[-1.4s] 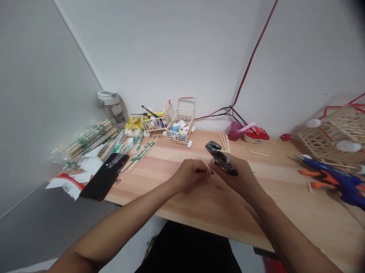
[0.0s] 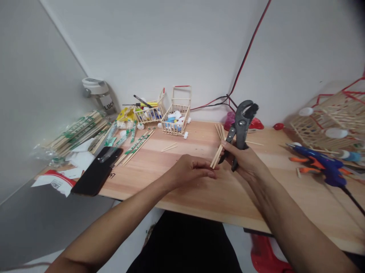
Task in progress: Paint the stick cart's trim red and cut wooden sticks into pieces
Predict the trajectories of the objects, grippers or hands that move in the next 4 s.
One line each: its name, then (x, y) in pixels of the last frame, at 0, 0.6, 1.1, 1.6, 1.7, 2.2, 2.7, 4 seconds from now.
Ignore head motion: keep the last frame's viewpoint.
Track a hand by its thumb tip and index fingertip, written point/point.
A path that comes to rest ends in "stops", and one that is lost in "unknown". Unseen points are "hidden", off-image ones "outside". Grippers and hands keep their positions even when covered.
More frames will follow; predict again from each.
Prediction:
black cutting pliers: (241, 126) (237, 127) (241, 127) (242, 137) (240, 137) (222, 133) (209, 142) (185, 146)
pair of short wooden sticks: (217, 156) (216, 159) (216, 160) (210, 162) (210, 163) (200, 139) (191, 132) (175, 142)
left hand: (216, 175)/(219, 177) (215, 173)/(214, 183) (216, 176)/(218, 175) (215, 161)/(216, 164) (215, 160)/(216, 167) (202, 142)/(201, 150) (188, 138)/(189, 146) (166, 151)/(170, 155)
right hand: (221, 142)/(225, 147) (217, 144)/(222, 149) (219, 144)/(221, 152) (214, 150)/(216, 154) (214, 151)/(216, 154) (225, 143)/(212, 146) (217, 150)/(212, 159) (191, 161)/(194, 170)

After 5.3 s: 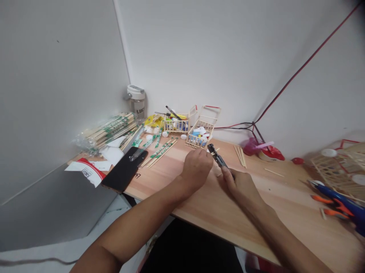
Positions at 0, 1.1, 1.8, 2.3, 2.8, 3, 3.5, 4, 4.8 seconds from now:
black cutting pliers: (218, 159) (215, 159) (232, 148) (218, 163) (244, 151) (255, 148) (283, 148) (276, 154) (268, 153)
pair of short wooden sticks: (213, 153) (208, 154) (214, 173) (219, 169) (223, 166) (229, 164) (250, 160) (266, 176) (265, 180)
left hand: (206, 159)/(207, 161) (202, 160)/(205, 160) (225, 167)/(221, 170) (215, 169)/(213, 171) (223, 171)/(221, 178) (228, 172)/(225, 177) (242, 168)/(240, 174) (225, 168)/(225, 171) (213, 164)/(219, 166)
right hand: (221, 168)/(224, 183) (218, 168)/(221, 181) (220, 159)/(222, 165) (219, 167)/(217, 169) (230, 159)/(230, 164) (239, 155)/(240, 164) (259, 153)/(257, 162) (275, 166)/(275, 171) (274, 164)/(272, 164)

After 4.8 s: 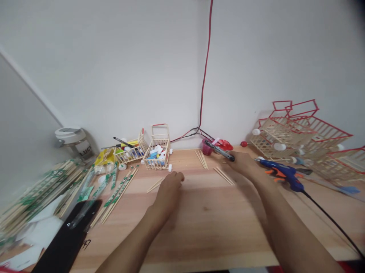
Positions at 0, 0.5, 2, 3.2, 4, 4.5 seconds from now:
black cutting pliers: (220, 151) (228, 145) outside (238, 145) (217, 154) (168, 144)
single thin wooden stick: hidden hidden hidden (142, 168) (153, 165) (164, 162)
left hand: (176, 184)/(183, 183) (189, 178)/(191, 178) unknown
right hand: (226, 159)/(226, 160) (228, 154)/(229, 156) outside (225, 156)/(219, 162) (207, 167)/(204, 171) (166, 161)/(168, 161)

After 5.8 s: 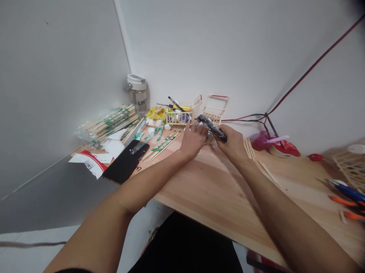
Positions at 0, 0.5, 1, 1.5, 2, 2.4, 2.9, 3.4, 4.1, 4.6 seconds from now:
black cutting pliers: (212, 128) (212, 128) (214, 127) (237, 117) (274, 129) (258, 139) (246, 145) (234, 151) (241, 142) (233, 147)
single thin wooden stick: hidden hidden (209, 135) (227, 129) (233, 145) (227, 154) (228, 157) (223, 159) (220, 140) (226, 136)
left hand: (208, 141)/(207, 129) (209, 138)/(207, 130) (207, 137)/(206, 132) (202, 136)/(210, 125) (227, 140)/(232, 145) (235, 151)/(232, 155) (230, 155)/(228, 158) (224, 159)/(221, 164) (223, 140)/(219, 142) (228, 135)/(227, 137)
right hand: (216, 135)/(213, 133) (215, 135)/(212, 133) (212, 135)/(213, 135) (223, 129)/(224, 127) (244, 139)/(241, 137) (236, 149)/(234, 148) (231, 153)/(229, 153) (225, 159)/(224, 159) (241, 151)/(225, 151) (241, 154)/(221, 159)

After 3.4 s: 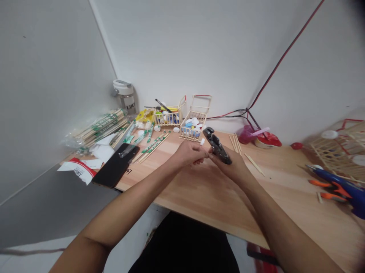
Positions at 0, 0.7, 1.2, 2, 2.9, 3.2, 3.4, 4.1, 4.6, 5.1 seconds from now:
black cutting pliers: (217, 146) (221, 137) (216, 143) (212, 142) (206, 144) stops
single thin wooden stick: (208, 155) (201, 137) (205, 133) (203, 133) (196, 140) stops
left hand: (208, 155)/(206, 160) (203, 137)/(201, 139) (206, 132)/(206, 134) (200, 132)/(205, 133) (193, 143)/(199, 145) (188, 136)/(194, 140) (186, 133)/(192, 139) (193, 142)/(199, 140) (192, 143)/(200, 140) (183, 135)/(189, 140)
right hand: (210, 155)/(209, 155) (221, 146)/(210, 147) (220, 149)/(206, 155) (215, 150)/(206, 156) (210, 154)/(207, 166) (212, 152)/(208, 165) (213, 151)/(209, 164) (210, 153)/(205, 163) (210, 153)/(206, 164) (209, 154)/(209, 167)

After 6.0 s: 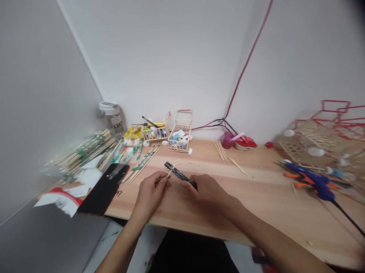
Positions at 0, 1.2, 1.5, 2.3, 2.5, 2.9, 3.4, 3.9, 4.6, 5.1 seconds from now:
black cutting pliers: (179, 174) (194, 177) (202, 163) (194, 180) (193, 183) (201, 182) stops
single thin wooden stick: (170, 172) (183, 174) (178, 169) (180, 148) (174, 147) (206, 149) (222, 162) (351, 146) (341, 140) (336, 142)
left hand: (167, 178)/(171, 182) (183, 178)/(182, 182) (180, 172)/(178, 172) (183, 149)/(179, 150) (180, 147)/(176, 148) (206, 155)/(203, 153) (220, 167)/(218, 168) (210, 164)/(210, 163) stops
right hand: (183, 182)/(191, 191) (197, 185)/(206, 190) (202, 172)/(211, 182) (199, 193)/(202, 180) (198, 201)/(197, 177) (213, 162)/(208, 158) (223, 164)/(221, 165) outside/(364, 148) (351, 144)/(348, 146) (352, 144)/(349, 146)

